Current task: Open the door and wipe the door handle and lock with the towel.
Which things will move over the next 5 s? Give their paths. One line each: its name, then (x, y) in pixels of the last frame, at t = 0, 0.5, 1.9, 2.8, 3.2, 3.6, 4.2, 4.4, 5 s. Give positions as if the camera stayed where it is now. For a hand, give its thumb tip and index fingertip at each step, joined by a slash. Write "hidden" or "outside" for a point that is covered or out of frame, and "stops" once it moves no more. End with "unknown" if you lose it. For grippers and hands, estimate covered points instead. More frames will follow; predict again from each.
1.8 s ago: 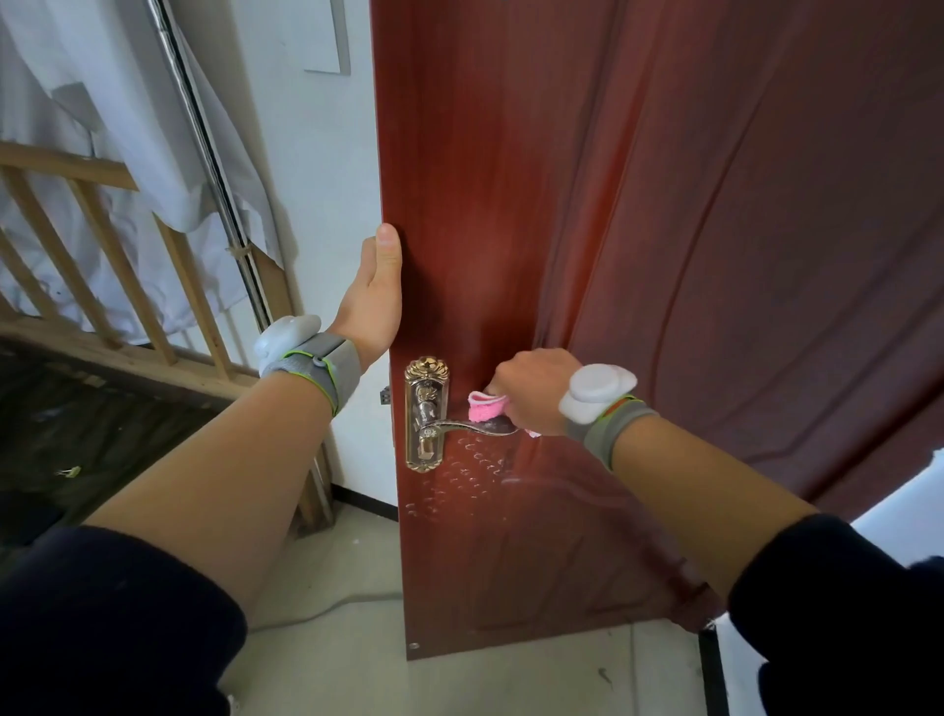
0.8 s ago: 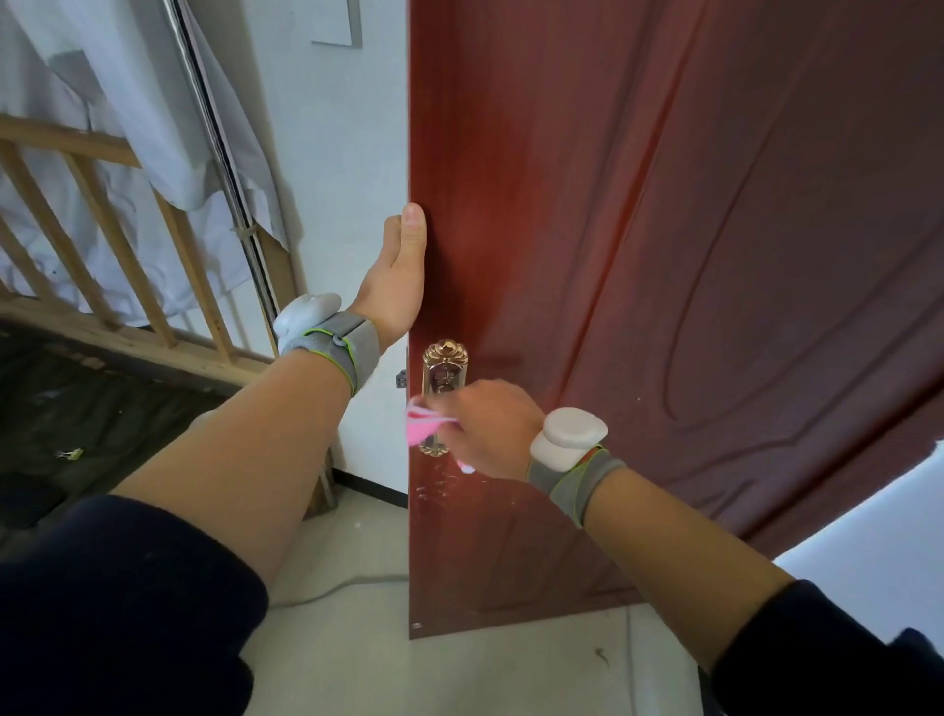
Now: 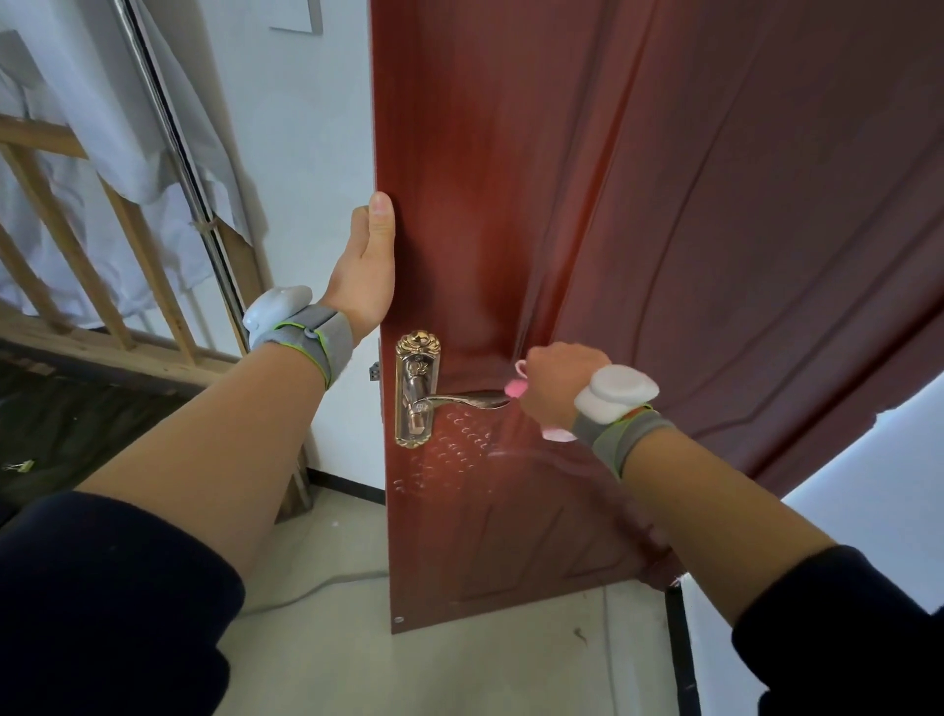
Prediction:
pink towel: (519, 388) (500, 393) (394, 352) (521, 366) (533, 290) (522, 320) (503, 407) (505, 370) (456, 379)
red-brown door with brass lever handle: (642, 292) (643, 292) (622, 289) (643, 296) (651, 289) (638, 289) (621, 302) (612, 302) (607, 307)
left hand: (383, 197)/(418, 225) (381, 194)/(387, 207) (379, 192)/(378, 195) (378, 215)/(378, 213) (383, 269)/(380, 267) (384, 267)/(379, 269) (381, 267)/(371, 264) stops
right hand: (516, 375)/(530, 373) (506, 401)/(503, 391) (412, 364)/(383, 352) (534, 362)/(528, 365) (549, 308)/(534, 268) (548, 332)/(520, 304) (522, 412)/(499, 398) (523, 386)/(496, 355) (460, 404)/(455, 363)

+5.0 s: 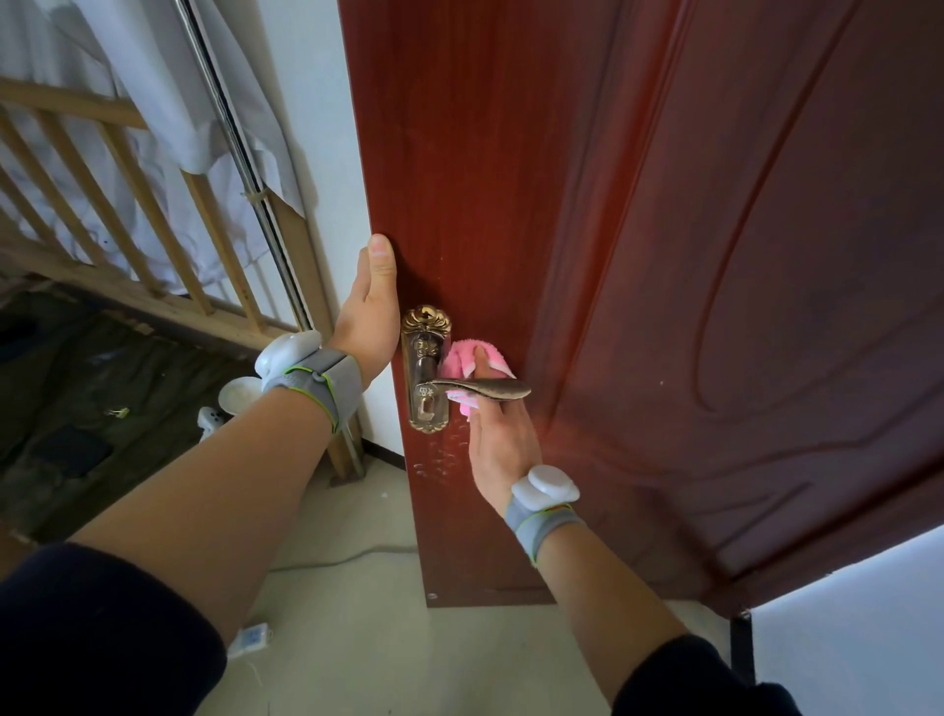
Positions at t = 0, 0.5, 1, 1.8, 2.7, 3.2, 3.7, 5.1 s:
pink towel: (472, 369) (474, 381) (471, 358) (484, 374) (468, 384) (528, 380) (582, 370) (562, 436)
red-brown door with brass lever handle: (661, 292) (661, 297) (655, 297) (629, 359) (611, 427) (612, 446) (631, 442) (625, 485)
left hand: (377, 237)/(376, 233) (375, 238)/(375, 233) (378, 235)/(381, 231) (385, 249)/(407, 241) (399, 346)/(423, 330) (394, 355)/(416, 351) (391, 353)/(413, 335) (390, 371)/(412, 363)
right hand: (474, 398)/(473, 350) (509, 417)/(490, 375) (491, 405)/(479, 366) (503, 394)/(487, 349) (487, 395)/(465, 365) (546, 392)/(528, 364) (586, 391)/(594, 356) (568, 459)/(585, 424)

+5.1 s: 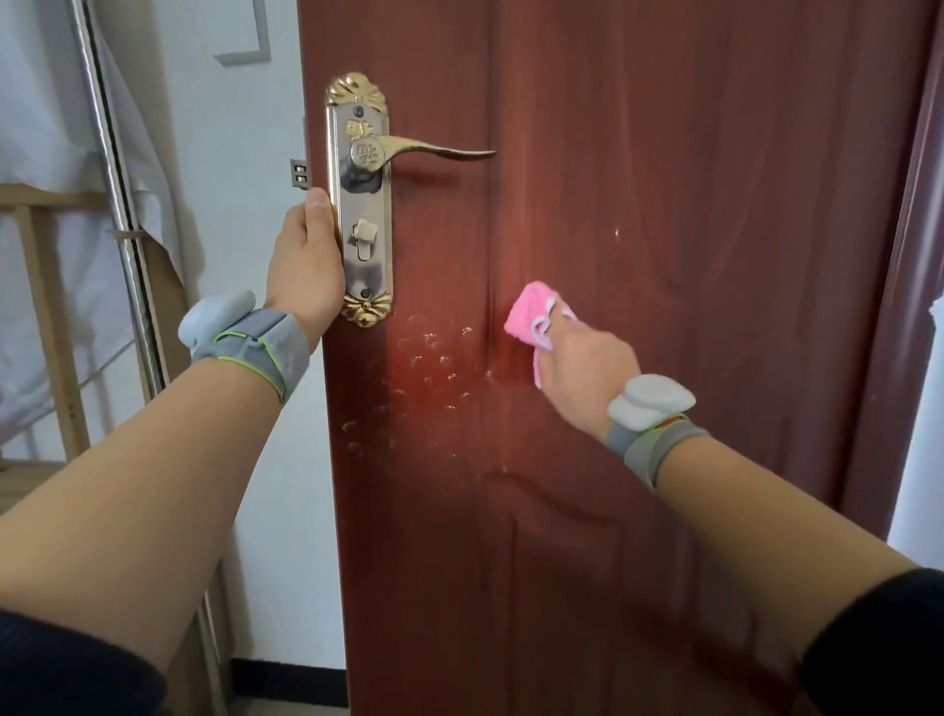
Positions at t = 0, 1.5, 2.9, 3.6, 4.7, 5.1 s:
pink towel: (534, 317) (436, 356) (390, 352) (362, 392) (363, 445) (398, 410)
red-brown door with brass lever handle: (627, 317) (598, 319) (566, 313) (575, 317) (574, 338) (579, 344)
left hand: (310, 192)/(337, 222) (317, 231)/(336, 240) (320, 225)/(345, 251) (323, 218)/(352, 248) (320, 225)/(346, 254) (323, 307)/(342, 319)
right hand: (550, 344)/(554, 293) (464, 382)/(433, 350) (411, 349)/(391, 338) (378, 402)/(348, 386) (398, 440)/(360, 433) (430, 430)/(396, 390)

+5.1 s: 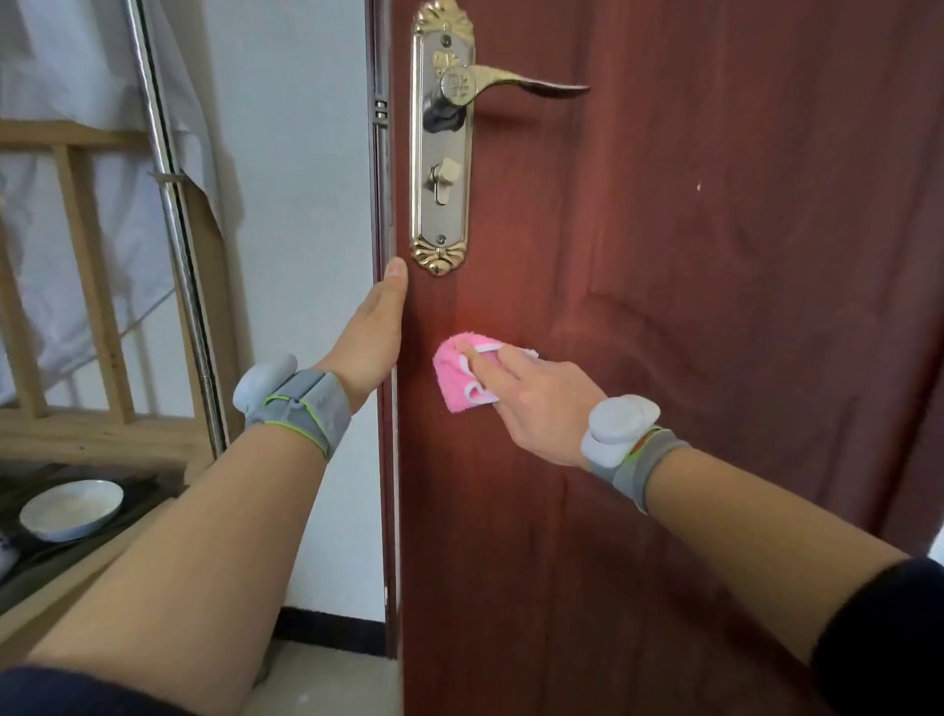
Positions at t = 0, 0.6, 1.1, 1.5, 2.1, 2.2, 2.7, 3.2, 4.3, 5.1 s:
pink towel: (468, 371) (550, 349) (582, 360) (556, 399) (549, 338) (500, 396) (464, 424) (451, 444) (485, 489) (547, 183)
red-brown door with brass lever handle: (667, 307) (669, 320) (660, 337) (659, 340) (647, 341) (645, 342) (644, 340) (650, 340) (652, 349) (694, 280)
right hand: (500, 392)/(466, 349) (572, 368)/(557, 330) (595, 380)/(591, 352) (576, 415)/(569, 376) (565, 362)/(568, 323) (519, 426)/(506, 385) (497, 447)/(465, 407) (494, 451)/(439, 425) (532, 502)/(481, 461) (566, 208)/(568, 134)

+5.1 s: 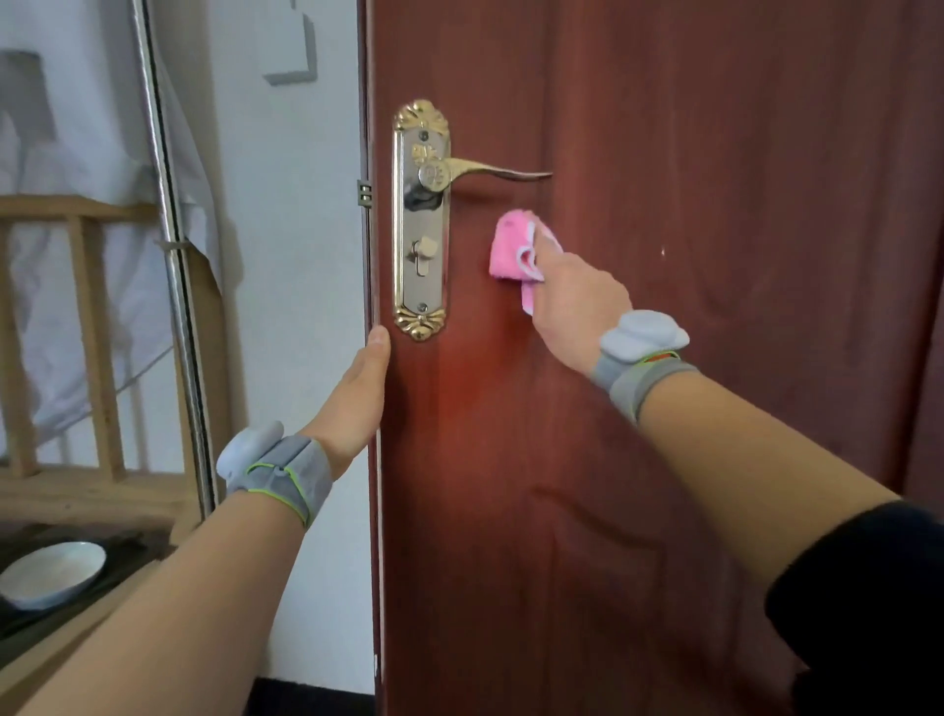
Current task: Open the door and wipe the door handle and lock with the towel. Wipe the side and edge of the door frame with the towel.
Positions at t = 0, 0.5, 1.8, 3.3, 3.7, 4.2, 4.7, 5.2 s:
pink towel: (518, 251) (467, 354) (438, 112) hidden hidden hidden hidden (823, 249)
red-brown door with brass lever handle: (656, 337) (648, 316) (661, 99) hidden hidden hidden outside outside
left hand: (379, 322)/(387, 331) (381, 322)/(401, 342) (330, 177)/(384, 228) unknown
right hand: (536, 273)/(534, 209) (509, 385)/(454, 334) (480, 115)/(447, 128) unknown

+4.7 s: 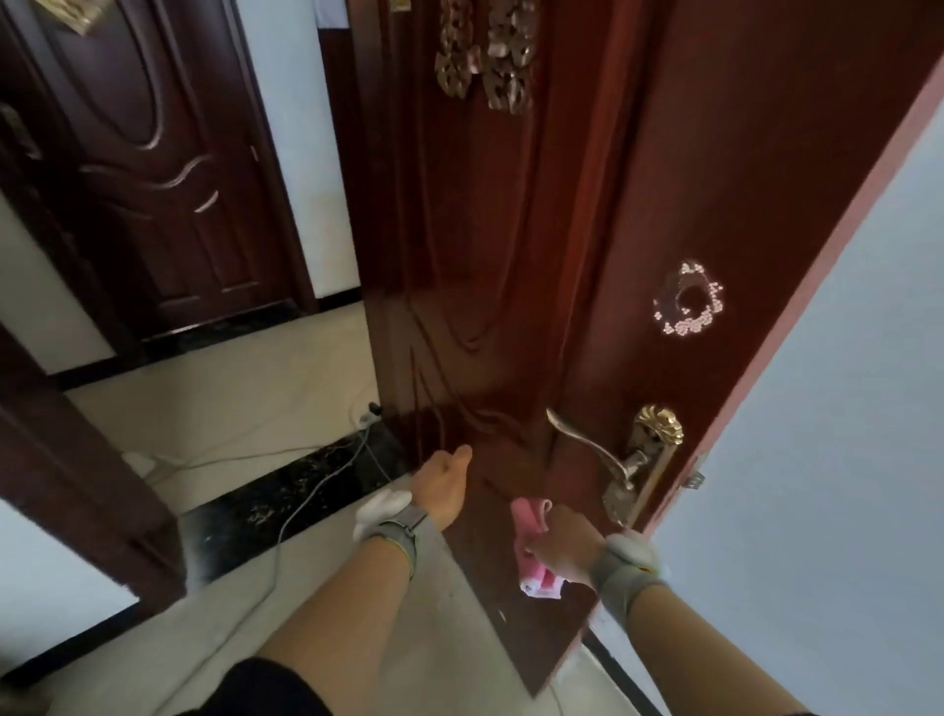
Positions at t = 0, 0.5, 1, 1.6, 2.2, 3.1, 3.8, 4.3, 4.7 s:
pink towel: (534, 546) (239, 415) (21, 302) outside outside outside outside outside outside
left hand: (465, 440)/(465, 467) (161, 390)/(168, 410) outside outside outside outside outside outside outside
right hand: (527, 540)/(534, 554) (227, 410)/(236, 424) (23, 299)/(36, 317) outside outside outside outside outside outside

